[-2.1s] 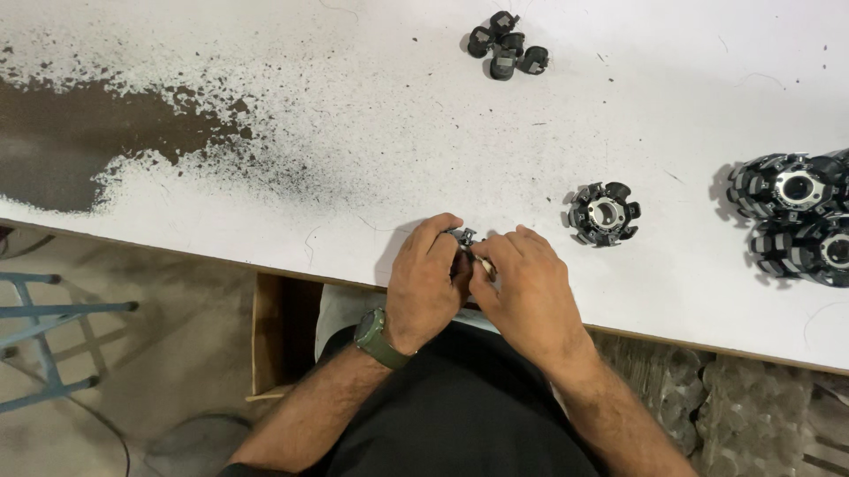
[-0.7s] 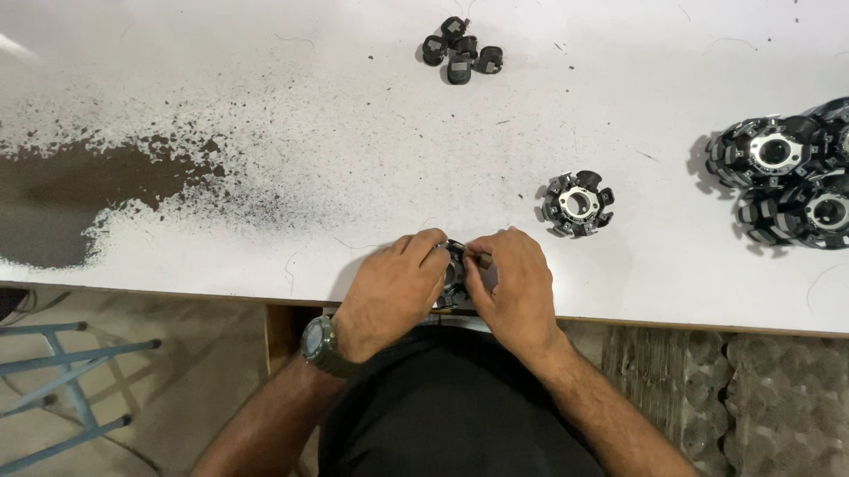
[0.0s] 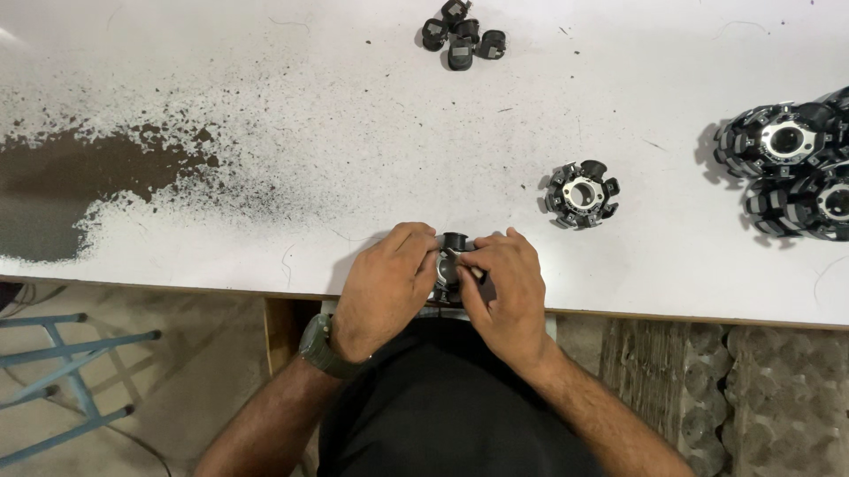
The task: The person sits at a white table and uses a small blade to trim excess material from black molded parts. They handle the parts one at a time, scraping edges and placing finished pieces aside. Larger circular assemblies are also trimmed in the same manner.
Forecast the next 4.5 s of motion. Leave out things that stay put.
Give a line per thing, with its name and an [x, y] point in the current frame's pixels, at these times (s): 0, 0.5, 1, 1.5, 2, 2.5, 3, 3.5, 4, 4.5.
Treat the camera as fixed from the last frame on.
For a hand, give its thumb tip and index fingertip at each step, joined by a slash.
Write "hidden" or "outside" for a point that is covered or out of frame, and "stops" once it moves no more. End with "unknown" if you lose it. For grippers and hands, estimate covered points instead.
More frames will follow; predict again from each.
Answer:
small blade with taped handle: [475, 272] [475, 277] [488, 259] [501, 242] [600, 176] [732, 150] [607, 216] [583, 215] stops
black circular assembly with metal hub: [450, 268] [449, 269] [449, 269] [500, 251] [593, 185] [698, 155] stops
black circular assembly with metal hub: [582, 193] [582, 193] [582, 193] [582, 193] [582, 193] [671, 171] hidden hidden hidden hidden
small black molded part: [492, 44] [492, 44] [492, 44] [492, 44] [492, 44] [492, 44] [492, 44] [492, 44] [461, 141] [483, 138]
left hand: [433, 254]/[432, 244] [427, 262]/[428, 249] [431, 270]/[430, 259] [346, 247]/[334, 230] [353, 247]/[343, 234] [416, 261]/[394, 219] [296, 273]/[265, 239] [511, 73]/outside [463, 171]/[462, 89] [442, 160]/[443, 108]
right hand: [462, 271]/[465, 259] [462, 277]/[465, 263] [461, 272]/[460, 263] [483, 298]/[494, 257] [563, 218]/[583, 196] [676, 172]/[695, 169] [595, 236]/[593, 226] [575, 240]/[574, 230] [573, 239]/[570, 231] [583, 230]/[603, 206]

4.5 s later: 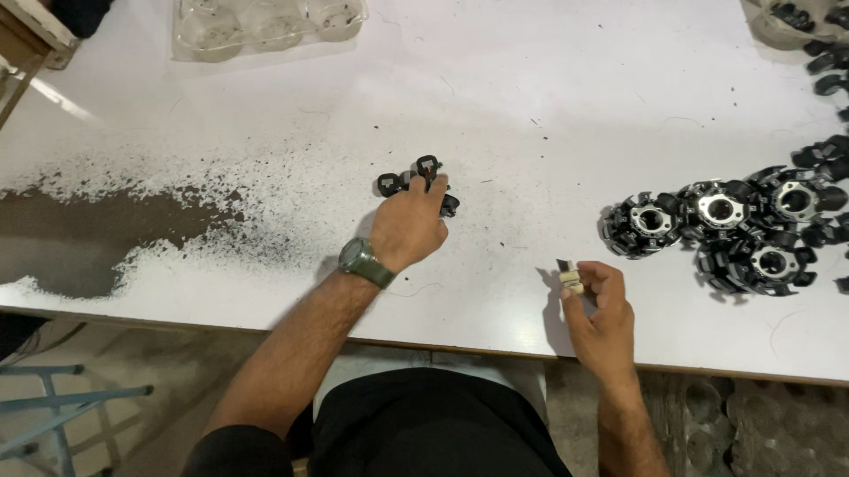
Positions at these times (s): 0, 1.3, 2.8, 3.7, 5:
small blade with taped handle: [569, 277] [460, 295] [445, 325] [445, 325] [458, 298]
left hand: [438, 222]/[440, 178] [447, 315]/[442, 301] [436, 328]/[433, 322] [432, 329]/[434, 321] [420, 334]/[422, 319]
right hand: [567, 288]/[583, 266] [446, 329]/[458, 303] [446, 343]/[449, 325] [453, 341]/[448, 333] [439, 332]/[451, 306]

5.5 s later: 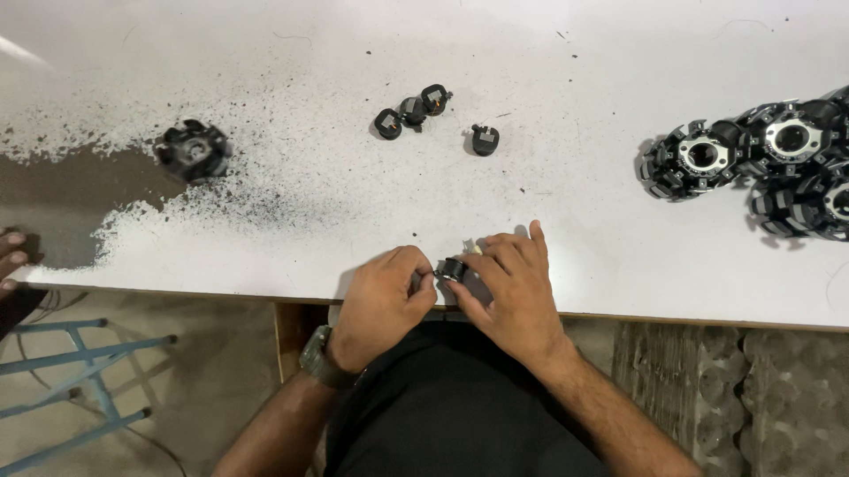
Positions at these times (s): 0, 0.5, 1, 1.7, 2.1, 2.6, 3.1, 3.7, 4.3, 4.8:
small blade with taped handle: [474, 249] hidden hidden [531, 241] [511, 236] [487, 235] [493, 245] [490, 243] [489, 244] [502, 255]
small black molded part: [451, 270] [456, 269] [456, 269] [557, 206] stops
small black molded part: [484, 139] [484, 139] [484, 139] [495, 136] [461, 250] [460, 256] stops
left hand: [429, 277]/[423, 277] [441, 281]/[434, 281] [439, 282]/[437, 279] [516, 145]/[481, 117] [473, 273]/[456, 240] [439, 269]/[443, 239] [429, 296]/[419, 279] [448, 272]/[446, 265] [456, 278]/[457, 258] [456, 276]/[451, 262]
right hand: [455, 287]/[464, 259] [466, 298]/[466, 287] [464, 295]/[460, 287] [533, 257]/[532, 245] [500, 265]/[499, 244] [472, 274]/[480, 246] [468, 278]/[485, 255] [465, 279]/[483, 257] [465, 275]/[483, 257] [485, 277]/[489, 266]

